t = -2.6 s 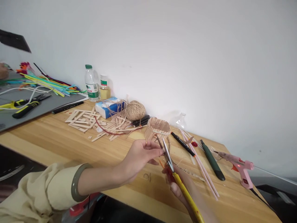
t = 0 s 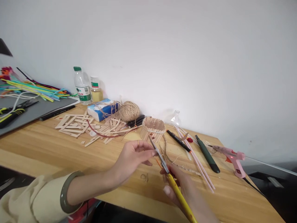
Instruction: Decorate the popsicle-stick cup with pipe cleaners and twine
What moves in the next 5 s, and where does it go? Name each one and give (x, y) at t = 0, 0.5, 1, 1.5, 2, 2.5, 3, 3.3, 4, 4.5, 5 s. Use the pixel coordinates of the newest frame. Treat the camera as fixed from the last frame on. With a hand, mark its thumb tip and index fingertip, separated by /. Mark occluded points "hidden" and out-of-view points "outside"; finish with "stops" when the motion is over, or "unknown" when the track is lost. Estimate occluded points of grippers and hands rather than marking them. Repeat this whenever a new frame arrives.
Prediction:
scissors with red and yellow handles: (167, 171) (166, 168) (167, 168) (167, 168) (166, 168) (167, 169) (169, 168) (167, 168) (165, 170) (169, 164) (174, 153)
small cut popsicle-stick piece: (156, 151) (157, 148) (156, 147) (155, 147) (155, 148) (155, 150) (152, 147) (146, 142) hidden hidden (156, 146)
left hand: (157, 152)/(155, 152) (157, 148)/(155, 149) (156, 147)/(154, 148) (156, 148)/(154, 149) (156, 148)/(154, 150) (156, 149)/(154, 151) (153, 145)/(150, 146) (148, 144)/(146, 142) (152, 161)/(154, 161) (155, 152)/(154, 148) (159, 148)/(157, 146)
right hand: (159, 184)/(163, 179) (164, 180)/(157, 175) (162, 181)/(159, 175) (162, 182)/(160, 178) (162, 183)/(165, 183) (162, 182)/(167, 185) (160, 180)/(170, 182) (169, 176)/(172, 171) (169, 175)/(171, 171) (178, 171)/(174, 163) (160, 150)/(156, 149)

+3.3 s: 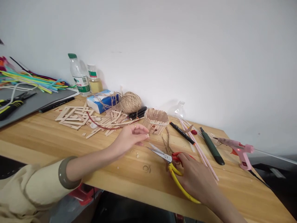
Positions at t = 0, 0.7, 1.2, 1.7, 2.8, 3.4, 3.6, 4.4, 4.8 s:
scissors with red and yellow handles: (171, 160) (168, 161) (172, 156) (178, 144) stops
small cut popsicle-stick piece: (148, 134) hidden hidden (160, 138) stops
left hand: (151, 136)/(149, 134) (154, 153)/(157, 153) (158, 144)/(157, 141) (163, 141)/(160, 138) (160, 140)/(160, 138) stops
right hand: (172, 168)/(175, 163) (173, 167)/(174, 163) (181, 163)/(178, 155) (163, 143)/(159, 141) (164, 139)/(161, 137) (164, 139)/(163, 137) (163, 140)/(164, 140) (163, 139)/(162, 139) (163, 139)/(164, 139)

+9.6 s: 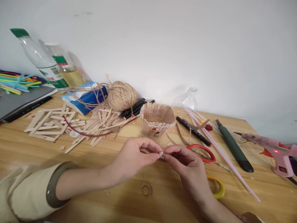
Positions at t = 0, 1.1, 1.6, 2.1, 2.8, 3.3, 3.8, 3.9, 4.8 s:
small cut popsicle-stick piece: (161, 154) (161, 153) (164, 154) (165, 156) (172, 154) (169, 161) (165, 178) (165, 177) (167, 172)
small cut popsicle-stick piece: hidden hidden hidden (153, 184) (153, 184) (155, 190) (157, 171) (161, 168) (178, 149)
left hand: (161, 155)/(162, 152) (161, 154)/(162, 152) (162, 156)/(162, 152) (163, 159)/(164, 155) (158, 172)/(158, 170) (151, 183)/(151, 188) (151, 168)/(153, 172) (153, 167)/(156, 170) (152, 127)/(149, 127)
right hand: (163, 155)/(164, 154) (162, 153)/(161, 156) (172, 161)/(163, 159) (173, 168)/(161, 163) (173, 156)/(172, 156) (173, 163)/(170, 164) (168, 176)/(161, 179) (165, 172)/(160, 172) (176, 146)/(173, 149)

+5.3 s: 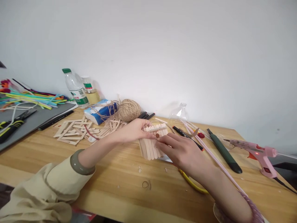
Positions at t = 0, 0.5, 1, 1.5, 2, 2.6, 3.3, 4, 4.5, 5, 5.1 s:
popsicle-stick cup: (154, 141) (154, 141) (157, 140) (155, 140) (156, 138) (160, 134) (161, 128) (161, 124) (159, 126) (155, 122) (153, 121)
small cut popsicle-stick piece: (157, 141) (155, 143) (152, 147) (152, 146) (153, 145) (154, 142) (160, 138) (159, 138) (157, 140) hidden hidden
left hand: (158, 138)/(155, 134) (155, 144)/(157, 134) (154, 146)/(158, 137) (154, 144)/(157, 139) (156, 144)/(161, 137) (156, 141)/(160, 134) (162, 142)/(162, 127) (161, 139)/(163, 125) (161, 138)/(161, 126) (157, 132)/(153, 124) (155, 130)/(152, 123)
right hand: (163, 146)/(159, 149) (160, 145)/(155, 145) (157, 147)/(155, 149) (156, 147)/(154, 147) (158, 146)/(155, 147) (159, 144)/(157, 143) (166, 138)/(168, 142) (167, 140)/(163, 139) (170, 142)/(167, 139) (177, 164)/(175, 167) (173, 167)/(173, 172)

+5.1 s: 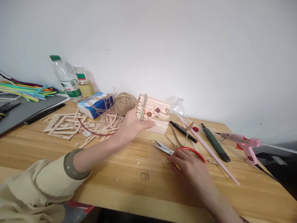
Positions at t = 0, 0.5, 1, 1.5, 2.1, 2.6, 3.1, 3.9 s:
popsicle-stick cup: (153, 114) (152, 113) (155, 114) (154, 116) (155, 119) (155, 121) (156, 122) (154, 120)
small cut popsicle-stick piece: (163, 161) (167, 152) (174, 140) (166, 126) (160, 130) (159, 135) (159, 135) (164, 130)
left hand: (155, 123)/(152, 115) (154, 121)/(151, 114) (159, 123)/(156, 112) (159, 123)/(155, 111) (162, 126)/(157, 116) (160, 129)/(154, 119) (161, 128)/(154, 120) (161, 127)/(156, 118)
right hand: (171, 158)/(170, 162) (167, 159)/(164, 163) (175, 143)/(174, 144) (171, 132)/(165, 129) (166, 133)/(162, 134) (165, 138)/(161, 137) (165, 137)/(161, 137) (169, 134)/(167, 136)

